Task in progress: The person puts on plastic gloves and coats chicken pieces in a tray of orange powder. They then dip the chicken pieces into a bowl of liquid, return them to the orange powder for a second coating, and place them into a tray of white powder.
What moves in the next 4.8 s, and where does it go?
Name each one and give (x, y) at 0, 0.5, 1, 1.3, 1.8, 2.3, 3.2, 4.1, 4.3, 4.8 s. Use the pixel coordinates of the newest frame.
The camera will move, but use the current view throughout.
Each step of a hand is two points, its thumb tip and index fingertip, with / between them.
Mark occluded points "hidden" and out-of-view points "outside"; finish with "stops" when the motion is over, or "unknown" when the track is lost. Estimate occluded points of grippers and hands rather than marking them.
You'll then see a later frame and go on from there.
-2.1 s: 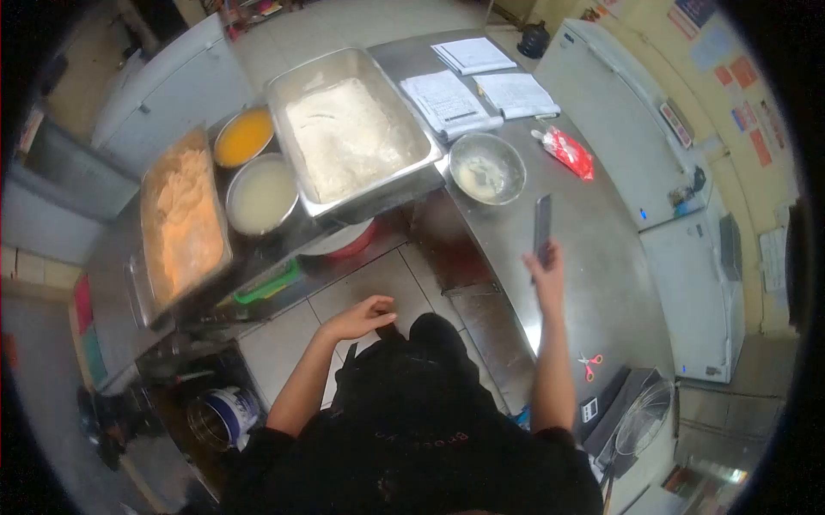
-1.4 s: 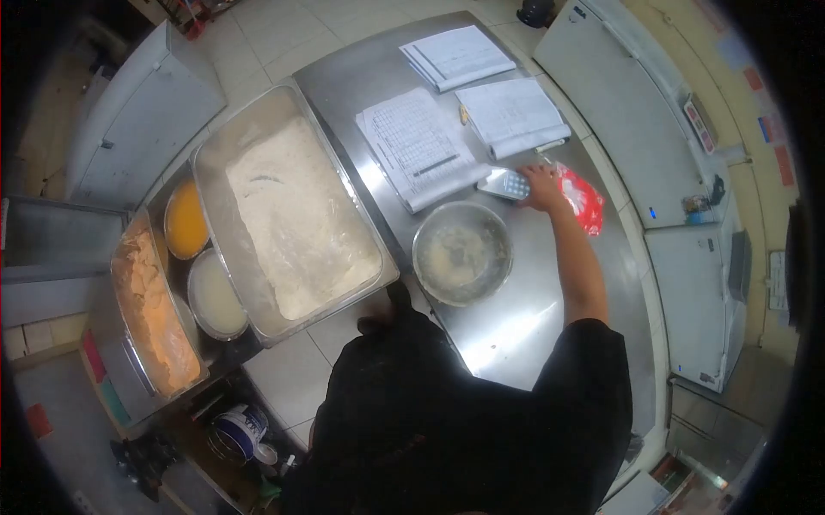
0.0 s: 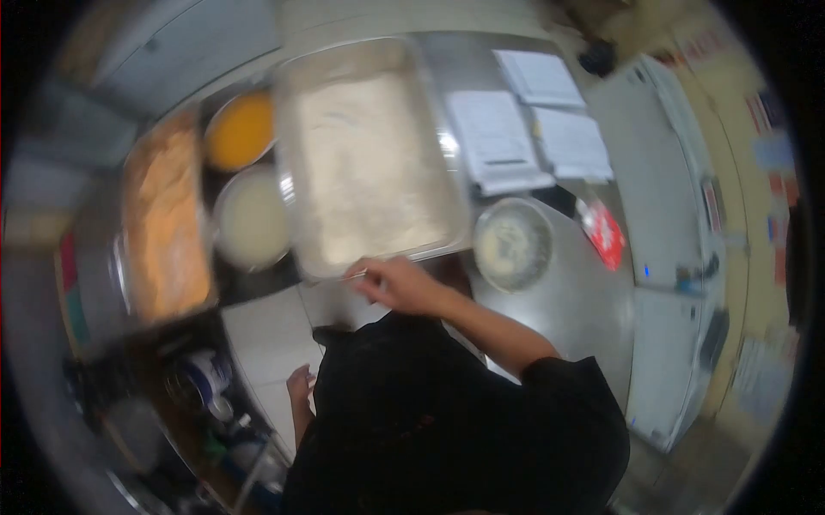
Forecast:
clear plastic glove: hidden (144, 309) (171, 264) (128, 277) (123, 264) (66, 299) (109, 282) (99, 279) (102, 272) (115, 231)
left hand: (308, 362)/(310, 362) (262, 415)/(260, 409) (143, 364)/(140, 353) (131, 301)/(124, 284) (126, 275)/(131, 274) (75, 304)/(76, 306) (104, 279)/(119, 259) (82, 268)/(99, 228) (85, 253)/(106, 223) (125, 196)/(117, 187)
right hand: (358, 282)/(352, 281) (194, 362)/(186, 356) (197, 265)/(197, 260) (145, 271)/(146, 266) (133, 263)/(149, 256) (81, 299)/(83, 298) (121, 297)/(120, 292) (113, 305)/(112, 303) (114, 302)/(113, 301) (124, 255)/(130, 249)

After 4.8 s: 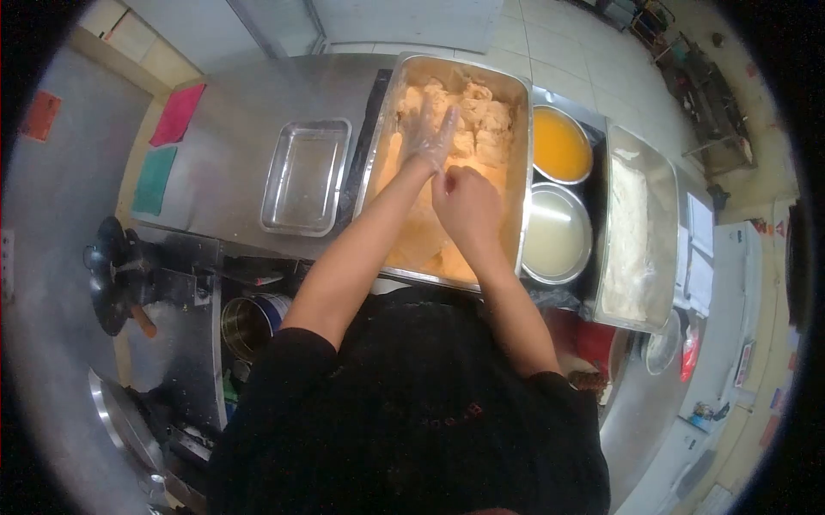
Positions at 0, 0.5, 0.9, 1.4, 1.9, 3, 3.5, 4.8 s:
clear plastic glove: hidden hidden hidden (427, 222) (431, 218) (466, 150) (426, 185) (392, 201)
left hand: (459, 110)/(424, 83) (458, 161)/(451, 140) (454, 90)/(454, 86) (377, 88)/(387, 93) (387, 180)/(380, 161) (441, 192)/(431, 160) (438, 136)/(419, 105) (363, 166)/(409, 167)
right hand: (435, 175)/(450, 176) (451, 161)/(461, 166) (440, 163)/(447, 173) (468, 235)/(475, 239) (465, 231)/(472, 224) (483, 146)/(489, 147) (442, 136)/(453, 132) (390, 237)/(398, 235)

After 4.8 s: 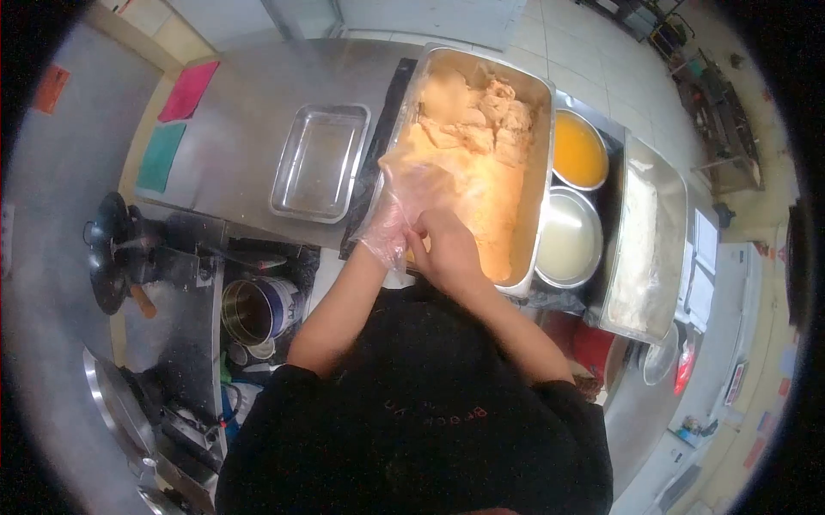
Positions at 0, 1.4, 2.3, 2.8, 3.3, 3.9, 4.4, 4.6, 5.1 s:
clear plastic glove: hidden (461, 203) (488, 223) (485, 228) (512, 196) (504, 188) (527, 207) (541, 198) (555, 204)
left hand: (387, 155)/(432, 160) (427, 207)/(435, 186) (476, 211)/(471, 198) (476, 213)/(469, 183) (498, 214)/(495, 160) (515, 223)/(525, 203) (531, 245)/(540, 220) (531, 260)/(542, 229) (539, 265)/(556, 239)
right hand: (411, 231)/(420, 229) (445, 240)/(438, 236) (491, 228)/(492, 230) (500, 220)/(502, 226) (541, 217)/(548, 228) (506, 245)/(498, 230) (563, 215)/(532, 191) (577, 213)/(555, 185) (606, 217)/(567, 174)

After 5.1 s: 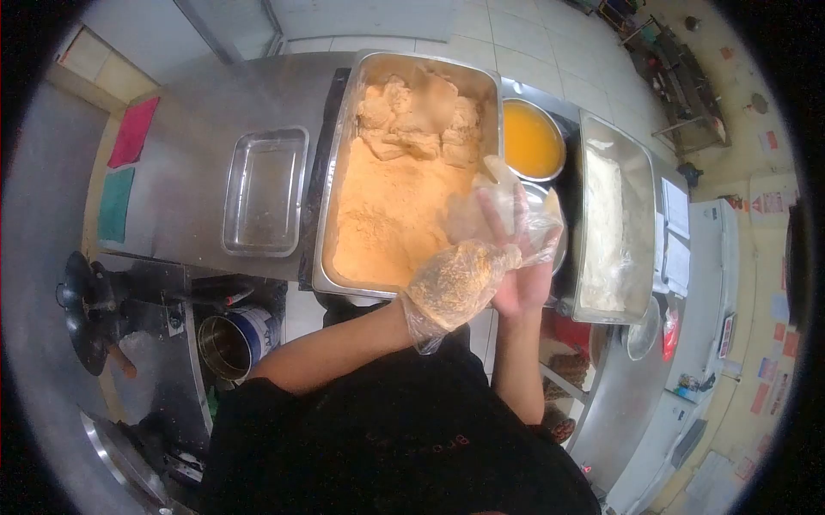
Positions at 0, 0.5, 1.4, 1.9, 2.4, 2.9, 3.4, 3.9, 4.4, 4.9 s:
clear plastic glove: (505, 216) (526, 199) (511, 228) (535, 220) (528, 189) (528, 169) (540, 182) (510, 209) (529, 212) (532, 192)
left hand: (495, 283)/(510, 255) (502, 266)/(511, 245) (442, 182)/(435, 162) (504, 283)/(503, 252) (504, 229)/(507, 201) (506, 231)/(508, 212) (510, 235)/(510, 207) (409, 140)/(407, 120) (414, 137)/(401, 112) (520, 268)/(528, 248)
right hand: (564, 223)/(516, 181) (590, 204)/(533, 151) (563, 228)/(526, 194) (597, 227)/(551, 176) (555, 190)/(529, 150) (585, 166)/(538, 113) (612, 179)/(540, 108) (577, 202)/(517, 154) (608, 223)/(550, 157) (612, 215)/(557, 140)

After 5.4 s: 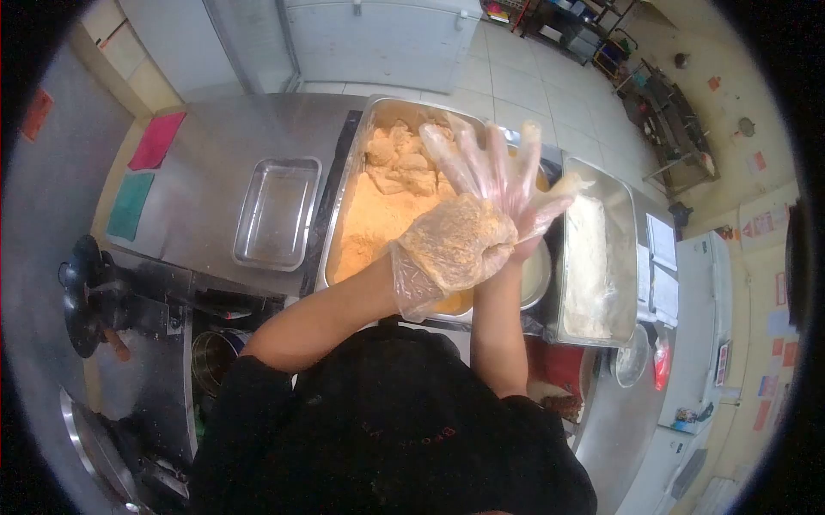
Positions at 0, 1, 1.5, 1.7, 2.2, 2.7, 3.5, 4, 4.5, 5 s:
clear plastic glove: (500, 187) (508, 143) (492, 133) (496, 126) (502, 127) (479, 141) hidden hidden hidden hidden
coated chicken piece: hidden hidden hidden hidden hidden hidden (419, 174) (426, 176) (421, 176) (415, 205)
left hand: (505, 251)/(506, 239) (477, 170)/(480, 145) (483, 153)/(474, 147) (487, 153)/(476, 149) (466, 165)/(460, 157) (456, 189)/(460, 178) (385, 193)/(380, 171) (385, 155)/(389, 154) (387, 176)/(386, 163) (409, 221)/(401, 201)
right hand: (571, 186)/(529, 129) (556, 116)/(513, 104) (517, 96)/(466, 113) (531, 99)/(471, 109) (567, 130)/(525, 96) (504, 105)/(469, 92) (421, 191)/(425, 184) (430, 167)/(436, 167) (422, 175)/(428, 173) (417, 212)/(415, 197)

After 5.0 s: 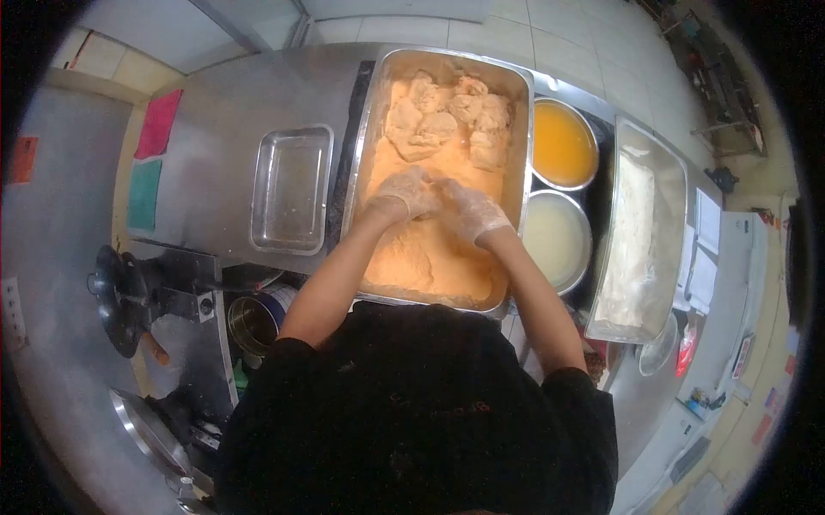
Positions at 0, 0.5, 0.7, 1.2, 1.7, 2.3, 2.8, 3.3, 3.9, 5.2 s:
coated chicken piece: (440, 192) (447, 201) (464, 191) (463, 194) (456, 194) (459, 177) (455, 185) (458, 191) (461, 204) (563, 145)
coated chicken piece: hidden hidden hidden (435, 134) (437, 133) (441, 133) (427, 146) (422, 159) (424, 166) (427, 152)
left hand: (434, 205)/(425, 177) (410, 141)/(399, 128) (413, 125)/(401, 124) (423, 166)/(413, 162) (438, 139)/(425, 134) (441, 143)/(435, 127) (437, 153)/(425, 133) (433, 157)/(432, 145) (426, 162)/(428, 151) (434, 133)/(424, 131)
right hand: (442, 202)/(441, 180) (442, 200)/(456, 196) (463, 179)/(477, 181) (470, 194)/(474, 195) (468, 191)/(473, 181) (455, 180)/(474, 180) (461, 167)/(475, 166) (461, 191)/(471, 187) (455, 194)/(469, 196) (564, 138)/(568, 142)

